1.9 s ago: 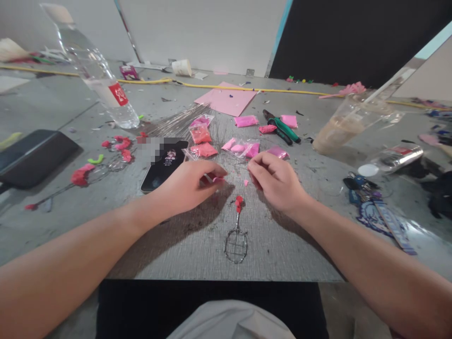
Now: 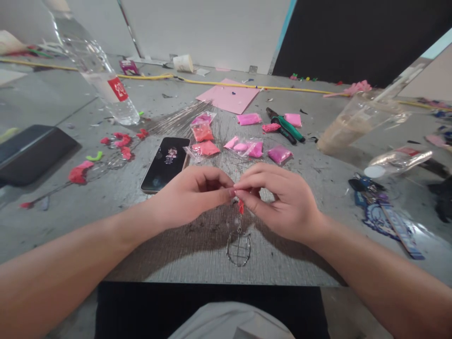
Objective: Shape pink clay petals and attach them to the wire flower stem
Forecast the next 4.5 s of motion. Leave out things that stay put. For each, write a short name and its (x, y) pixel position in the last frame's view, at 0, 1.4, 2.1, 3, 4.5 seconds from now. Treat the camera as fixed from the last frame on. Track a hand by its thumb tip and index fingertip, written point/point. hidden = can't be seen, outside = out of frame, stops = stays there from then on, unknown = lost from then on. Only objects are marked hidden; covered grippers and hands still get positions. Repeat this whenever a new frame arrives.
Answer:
small pink clay petal: (234, 191) (235, 192) (233, 198) (243, 191) hidden
left hand: (237, 194)/(236, 200) (236, 192)/(233, 199) (235, 198)/(234, 204) (234, 193)/(234, 202) (250, 180)/(251, 185)
right hand: (240, 195)/(235, 197) (235, 194)/(238, 191) (238, 201)/(229, 199) (240, 193)/(245, 187) (272, 151)/(276, 159)

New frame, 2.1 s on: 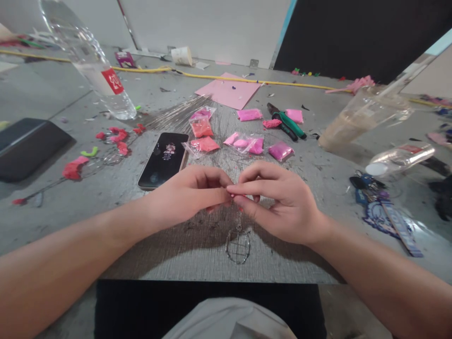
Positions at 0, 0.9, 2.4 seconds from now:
small pink clay petal: (232, 195) (243, 188) hidden
left hand: (235, 195)/(233, 202) (234, 191)/(234, 199) (250, 178)/(251, 182)
right hand: (238, 199)/(229, 196) (241, 190)/(245, 184) (274, 147)/(277, 156)

